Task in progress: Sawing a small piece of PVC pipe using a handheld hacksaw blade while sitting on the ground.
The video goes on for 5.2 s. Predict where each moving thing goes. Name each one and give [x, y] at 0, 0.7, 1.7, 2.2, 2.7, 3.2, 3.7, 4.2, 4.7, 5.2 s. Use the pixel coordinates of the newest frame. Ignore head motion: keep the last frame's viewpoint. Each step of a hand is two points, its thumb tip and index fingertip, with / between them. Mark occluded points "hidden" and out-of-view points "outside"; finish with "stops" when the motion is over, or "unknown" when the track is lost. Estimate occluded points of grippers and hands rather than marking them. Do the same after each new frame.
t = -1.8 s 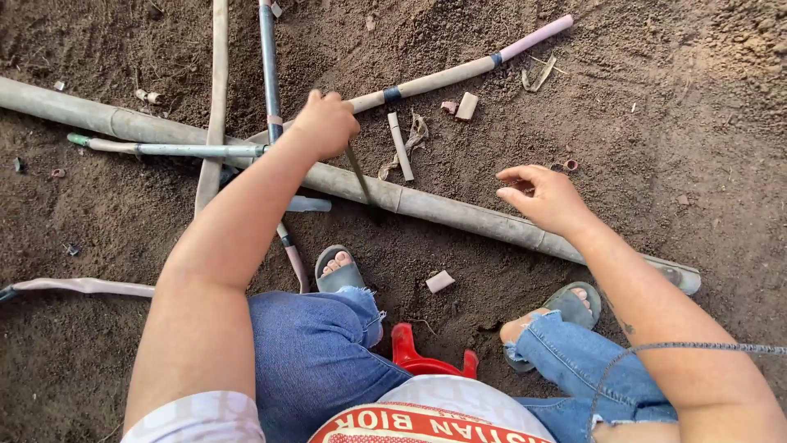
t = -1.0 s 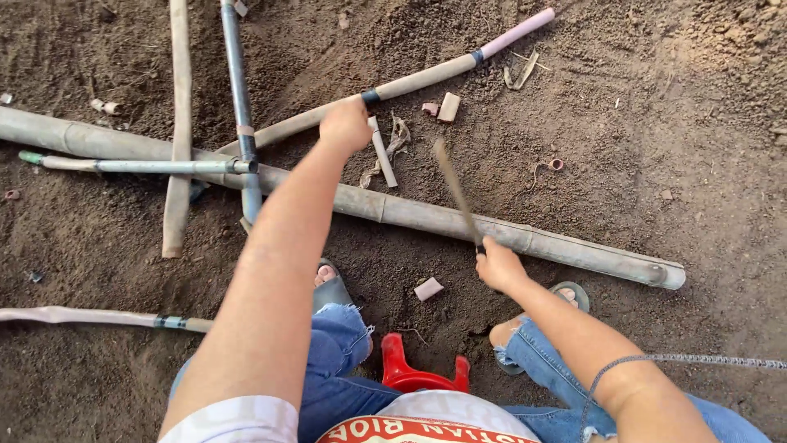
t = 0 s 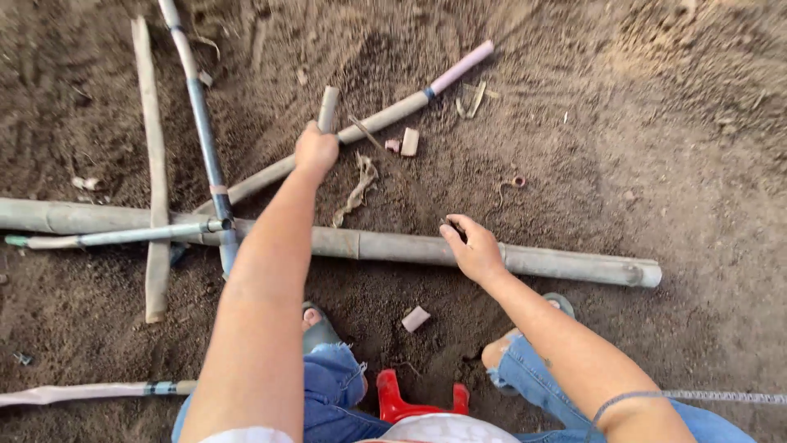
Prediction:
hacksaw blade with black handle: [406, 175] [445, 311] [449, 318] [446, 324] [364, 332] [362, 326] [371, 346] [385, 341] [401, 334] [374, 335]
short grey PVC pipe piece: [326, 119] outside outside outside outside outside outside outside outside outside
left hand: [329, 137]/[323, 132] [377, 306]/[377, 269] [372, 313]/[348, 305] [366, 306]/[340, 293] [254, 337]/[241, 328] [248, 387]/[236, 382] [295, 387]/[272, 386] [305, 377]/[291, 361] [322, 374]/[302, 366] [254, 382]/[240, 371]
right hand: [446, 226]/[449, 219] [500, 397]/[486, 355] [505, 386]/[493, 342] [497, 399]/[486, 355] [455, 403]/[437, 364] [456, 404]/[435, 365] [446, 411]/[425, 371] [465, 414]/[443, 374] [467, 407]/[447, 366] [453, 406]/[433, 365]

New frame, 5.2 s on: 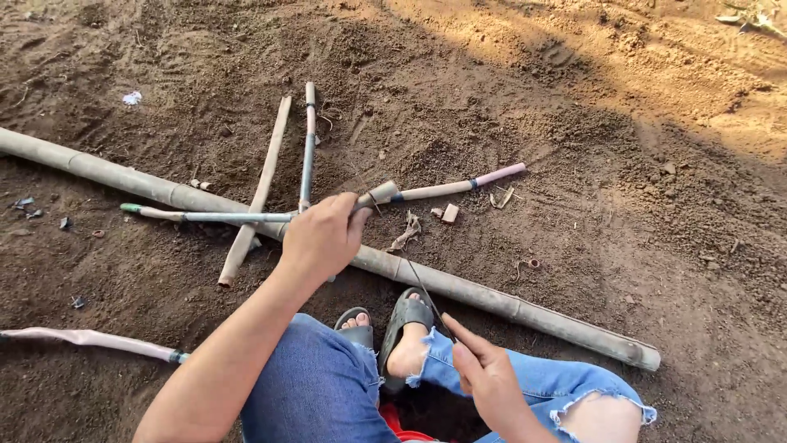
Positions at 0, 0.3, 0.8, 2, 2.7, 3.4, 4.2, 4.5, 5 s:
hacksaw blade with black handle: [409, 263] [415, 242] [415, 257] [411, 262] [427, 254] [422, 254] [413, 260] [414, 264] [419, 269]
short grey PVC pipe piece: [369, 199] [378, 196] [362, 194] [367, 201] [384, 202] [388, 215] [371, 206] stops
left hand: [358, 200]/[350, 199] [378, 216]/[367, 215] [358, 199]/[348, 201] [362, 210]/[352, 210] [378, 216]/[373, 198] [384, 226]/[387, 234] [361, 214]/[365, 225] [359, 218]/[360, 226] [359, 216]/[357, 222]
right hand: [457, 343]/[445, 314] [459, 326]/[445, 298] [457, 331]/[444, 303] [456, 336]/[443, 306] [465, 330]/[453, 300] [482, 346]/[470, 320] [473, 353]/[457, 328] [471, 357]/[460, 322] [477, 354]/[461, 325]

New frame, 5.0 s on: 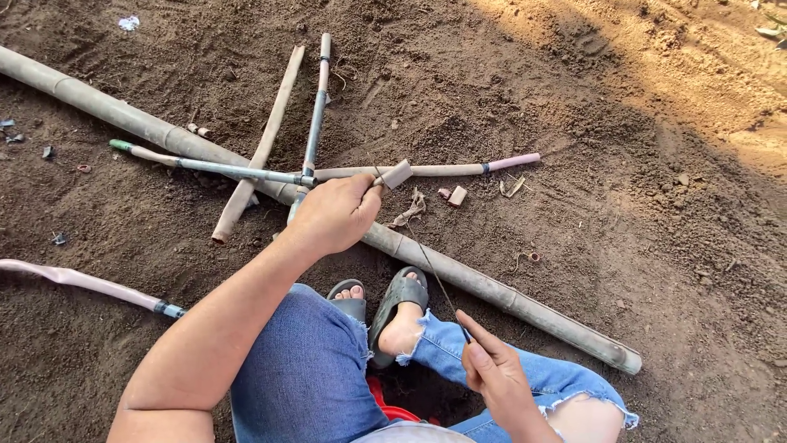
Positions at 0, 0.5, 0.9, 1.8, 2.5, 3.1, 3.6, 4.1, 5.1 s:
hacksaw blade with black handle: [424, 255] [419, 256] [393, 237] [417, 267] [412, 235] [419, 252] [416, 247] [424, 247] [419, 255]
short grey PVC pipe piece: [384, 182] [397, 211] [375, 187] [376, 187] [388, 191] [380, 185] [379, 188] [399, 208] [389, 197]
left hand: [374, 192]/[370, 198] [386, 212]/[377, 224] [369, 195]/[365, 206] [370, 207]/[365, 191] [385, 205]/[368, 195] [380, 202]/[363, 200] [375, 201]/[357, 201] [388, 213]/[373, 210] [386, 216]/[370, 218]
right hand: [473, 347]/[459, 316] [462, 338]/[451, 307] [450, 343]/[435, 311] [459, 372]/[449, 328] [465, 339]/[454, 307] [464, 338]/[450, 309] [467, 347]/[451, 318] [461, 331]/[447, 304] [459, 332]/[446, 302]

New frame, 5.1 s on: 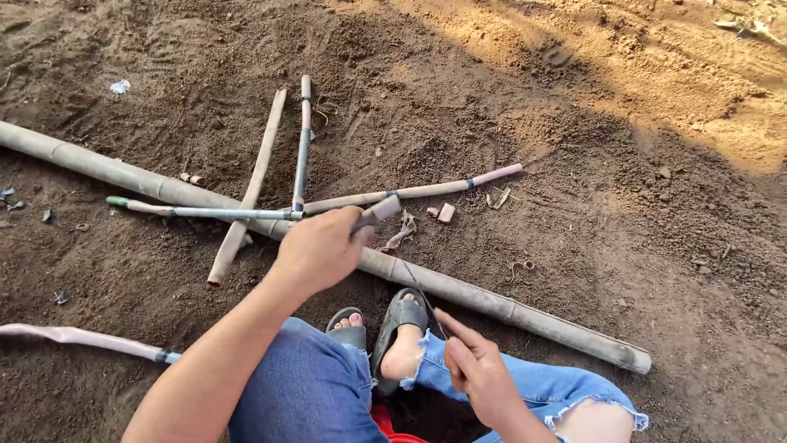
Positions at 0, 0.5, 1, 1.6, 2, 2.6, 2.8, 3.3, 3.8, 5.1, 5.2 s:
hacksaw blade with black handle: [408, 268] [412, 264] [390, 228] [418, 257] [414, 244] [412, 267] [414, 274] [412, 273] [412, 269] [404, 263] [398, 258]
short grey PVC pipe piece: [371, 215] [376, 219] [356, 215] [379, 216] [372, 218] [362, 206] [360, 203] [362, 204] [367, 209] [368, 213] [371, 215]
left hand: [370, 234]/[356, 237] [370, 231]/[356, 231] [347, 233]/[331, 236] [374, 242]/[371, 241] [369, 230]/[354, 230] [358, 217]/[355, 212] [357, 217]/[350, 207] [351, 219]/[348, 217] [355, 221]/[350, 222] [360, 229]/[355, 234] [360, 231]/[354, 233]
right hand: [453, 340]/[438, 312] [452, 334]/[436, 308] [443, 311]/[426, 282] [469, 326]/[456, 300] [462, 341]/[450, 308] [464, 366]/[458, 330] [464, 371]/[458, 334] [466, 366]/[457, 333] [465, 364]/[458, 330] [458, 354]/[450, 325] [454, 354]/[446, 324]

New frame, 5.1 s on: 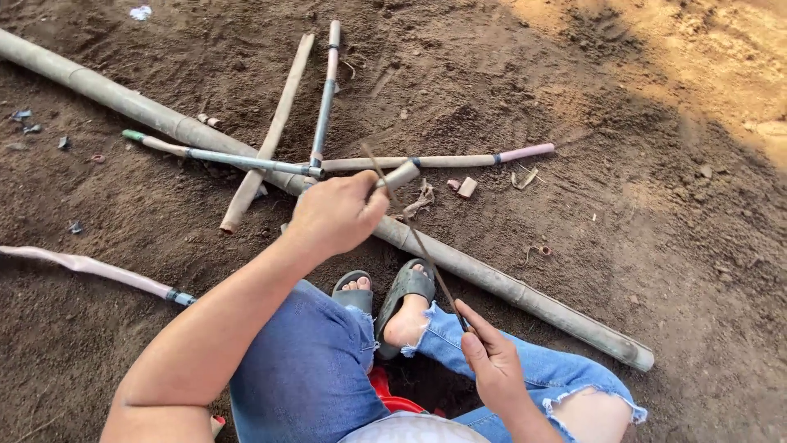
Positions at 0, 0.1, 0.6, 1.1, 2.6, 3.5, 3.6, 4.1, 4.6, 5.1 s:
hacksaw blade with black handle: [417, 239] [411, 233] [394, 231] [389, 233] [388, 225] [392, 227] [393, 224] [395, 216] [399, 226] [389, 231]
short grey PVC pipe piece: [387, 182] [390, 184] [370, 205] [363, 204] [378, 215] [377, 206] [382, 207] [398, 223] [393, 218] [373, 216]
left hand: [378, 198]/[371, 203] [378, 201]/[370, 202] [359, 214]/[346, 222] [354, 217]/[342, 225] [369, 225]/[360, 223] [371, 217]/[360, 218] [373, 219]/[363, 219] [385, 231]/[371, 235] [389, 229]/[372, 230] [368, 226]/[353, 228]
right hand: [464, 336]/[458, 306] [460, 337]/[455, 305] [457, 351]/[449, 316] [453, 350]/[443, 316] [446, 336]/[435, 307] [451, 334]/[439, 307] [451, 332]/[439, 307] [450, 325]/[440, 297] [453, 327]/[442, 297] [447, 336]/[438, 308]

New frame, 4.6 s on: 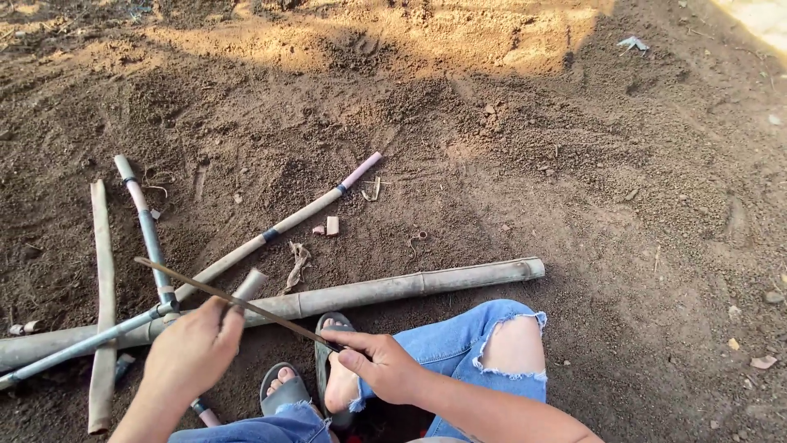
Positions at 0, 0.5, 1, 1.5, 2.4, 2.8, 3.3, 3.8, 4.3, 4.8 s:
hacksaw blade with black handle: [242, 304] [234, 316] [232, 317] [228, 322] [243, 293] [280, 291] [293, 298] [296, 274] [288, 288] [288, 296]
short grey PVC pipe piece: [240, 297] [223, 306] [211, 305] [227, 316] [236, 288] [247, 292] [246, 295] [221, 284] [209, 276] [199, 276]
left hand: [239, 311]/[228, 320] [220, 320]/[210, 330] [210, 322]/[196, 329] [217, 328]/[198, 353] [227, 311]/[220, 313] [243, 309]/[233, 315] [246, 309]/[238, 317] [218, 298]/[220, 314] [213, 293]/[205, 281] [200, 288]/[195, 296]
right hand: [346, 357]/[325, 337] [347, 368]/[327, 348] [344, 369]/[322, 349] [335, 370]/[314, 348] [341, 352]/[317, 330] [353, 345]/[334, 322] [360, 344]/[341, 322] [378, 343]/[358, 321] [378, 351]/[359, 329] [379, 355]/[360, 333]

